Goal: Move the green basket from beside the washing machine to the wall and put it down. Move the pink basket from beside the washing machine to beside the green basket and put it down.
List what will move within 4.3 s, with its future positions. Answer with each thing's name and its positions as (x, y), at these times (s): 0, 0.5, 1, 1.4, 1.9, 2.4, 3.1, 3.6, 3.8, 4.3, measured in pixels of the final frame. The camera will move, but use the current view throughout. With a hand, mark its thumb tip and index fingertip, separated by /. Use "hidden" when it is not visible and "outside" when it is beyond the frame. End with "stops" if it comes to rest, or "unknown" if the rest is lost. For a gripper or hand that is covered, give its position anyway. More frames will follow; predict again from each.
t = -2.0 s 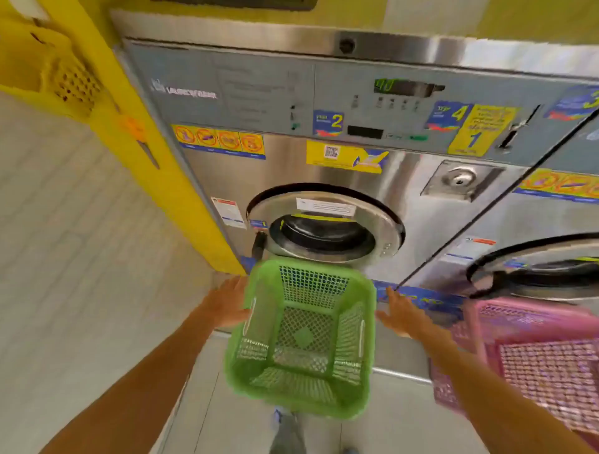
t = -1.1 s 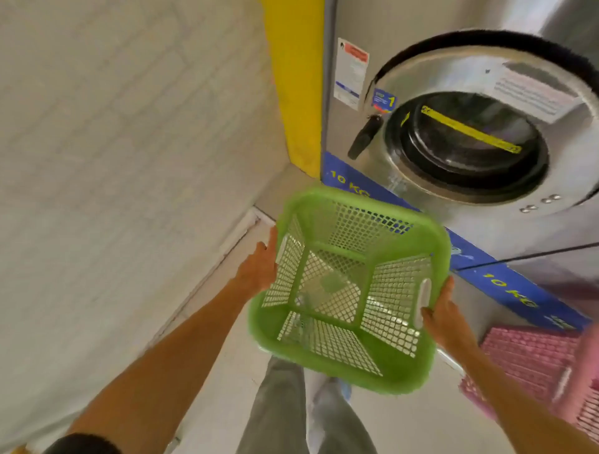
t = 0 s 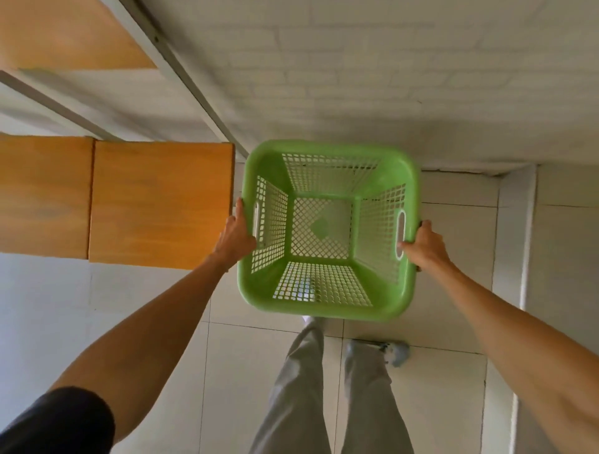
green plastic laundry basket: (326, 229) (320, 213) (319, 211) (306, 205) stops
left hand: (257, 243)/(243, 194) (245, 218)/(237, 186) (250, 225)/(236, 191) (269, 272)/(250, 203) outside outside outside outside outside outside
right hand: (401, 249)/(415, 233) (384, 223)/(393, 210) (372, 238)/(390, 199) (465, 318)/(500, 293) outside outside outside outside outside outside

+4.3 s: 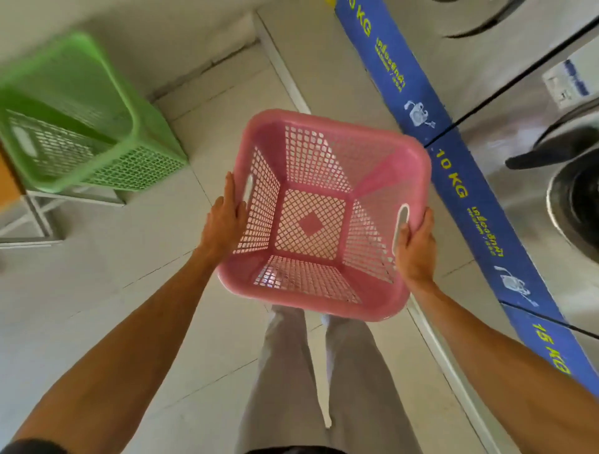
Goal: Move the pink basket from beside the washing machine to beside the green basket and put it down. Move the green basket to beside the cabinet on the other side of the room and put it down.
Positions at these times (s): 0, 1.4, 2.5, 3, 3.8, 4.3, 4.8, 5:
green plastic laundry basket: (89, 122) (89, 122) (89, 122) (89, 122) (114, 131) (124, 133) (68, 118) outside
pink plastic laundry basket: (323, 215) (221, 92) (231, 89) (251, 71) stops
left hand: (245, 200)/(227, 171) (120, 78)/(93, 61) (136, 75)/(111, 61) (63, 68)/(30, 51) (16, 139)/outside (17, 146)/outside outside outside
right hand: (406, 223)/(425, 210) (226, 11)/outside (234, 11)/(240, 2) (149, 8)/outside (83, 77)/(91, 54) (118, 86)/(112, 59) (27, 27)/outside outside

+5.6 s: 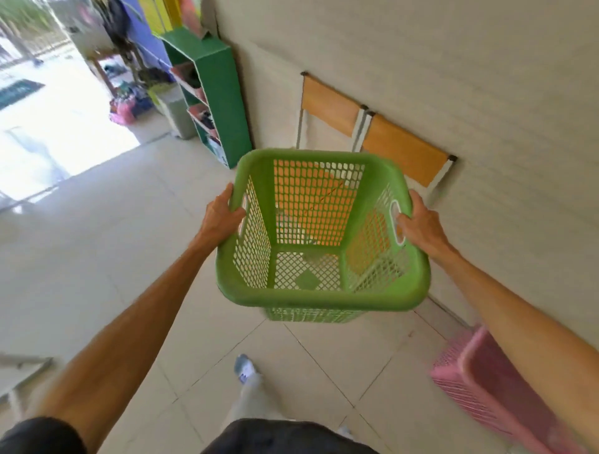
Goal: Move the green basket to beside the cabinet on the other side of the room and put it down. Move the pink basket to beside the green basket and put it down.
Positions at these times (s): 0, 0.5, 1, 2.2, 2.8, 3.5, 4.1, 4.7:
green plastic laundry basket: (320, 236) (154, 195) (121, 140) (199, 93) (237, 132) (250, 145) stops
left hand: (242, 209)/(236, 186) (52, 187)/(35, 166) (35, 127)/(19, 109) (171, 59)/(179, 49) (214, 105)/(225, 100) (226, 125)/(235, 116) (222, 101)/(227, 95) (178, 53)/(197, 58)
right hand: (398, 210)/(405, 190) (211, 150)/(214, 136) (165, 100)/(173, 87) (222, 86)/(233, 86) (249, 138)/(254, 141) (262, 149)/(267, 153) (249, 120)/(259, 126) (214, 79)/(231, 94)

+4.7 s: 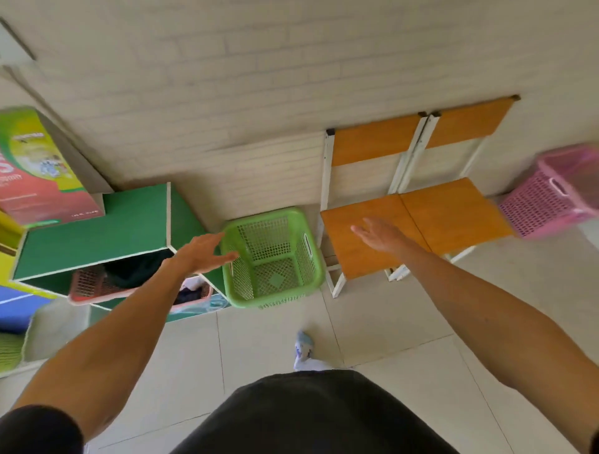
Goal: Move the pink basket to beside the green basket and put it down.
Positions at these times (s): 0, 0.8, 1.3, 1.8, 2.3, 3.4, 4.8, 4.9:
pink plastic laundry basket: (554, 192) (554, 192) (554, 192) (554, 192) (554, 192) (554, 192) outside outside
left hand: (242, 254)/(223, 234) (522, 279)/(496, 237) outside outside outside outside outside outside
right hand: (351, 226)/(366, 220) outside outside outside outside outside outside outside

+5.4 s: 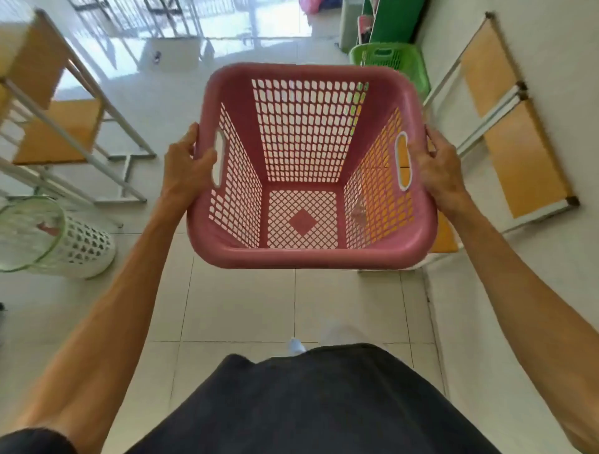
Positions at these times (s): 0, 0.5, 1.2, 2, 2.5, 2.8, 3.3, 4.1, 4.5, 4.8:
pink plastic laundry basket: (312, 168) (284, 91) (271, 7) outside (400, 22) (401, 32) (393, 65) (382, 108) stops
left hand: (213, 148)/(217, 132) (198, 44)/(199, 32) outside outside outside outside outside (383, 39)/(394, 35) stops
right hand: (411, 134)/(411, 125) (348, 23)/(353, 22) outside outside outside outside (417, 21)/(419, 31) (395, 82)/(397, 90) (394, 84)/(396, 90) (388, 82)/(394, 89)

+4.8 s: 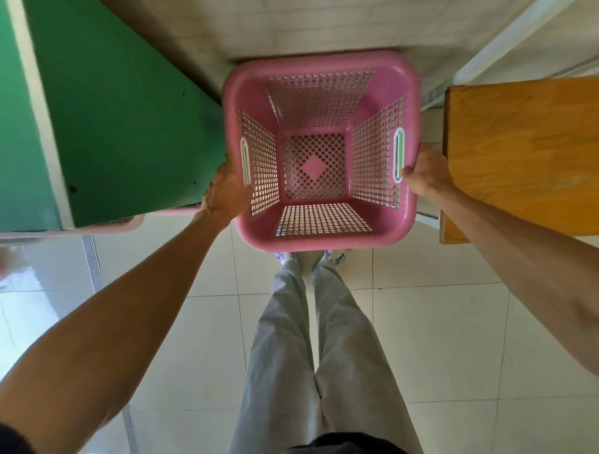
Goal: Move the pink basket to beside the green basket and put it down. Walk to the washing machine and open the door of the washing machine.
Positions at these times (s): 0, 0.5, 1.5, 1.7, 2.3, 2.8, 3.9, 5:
left hand: (255, 184)/(231, 149) (263, 204)/(230, 163) unknown
right hand: (400, 172)/(410, 155) (447, 170)/(456, 197) outside outside unknown

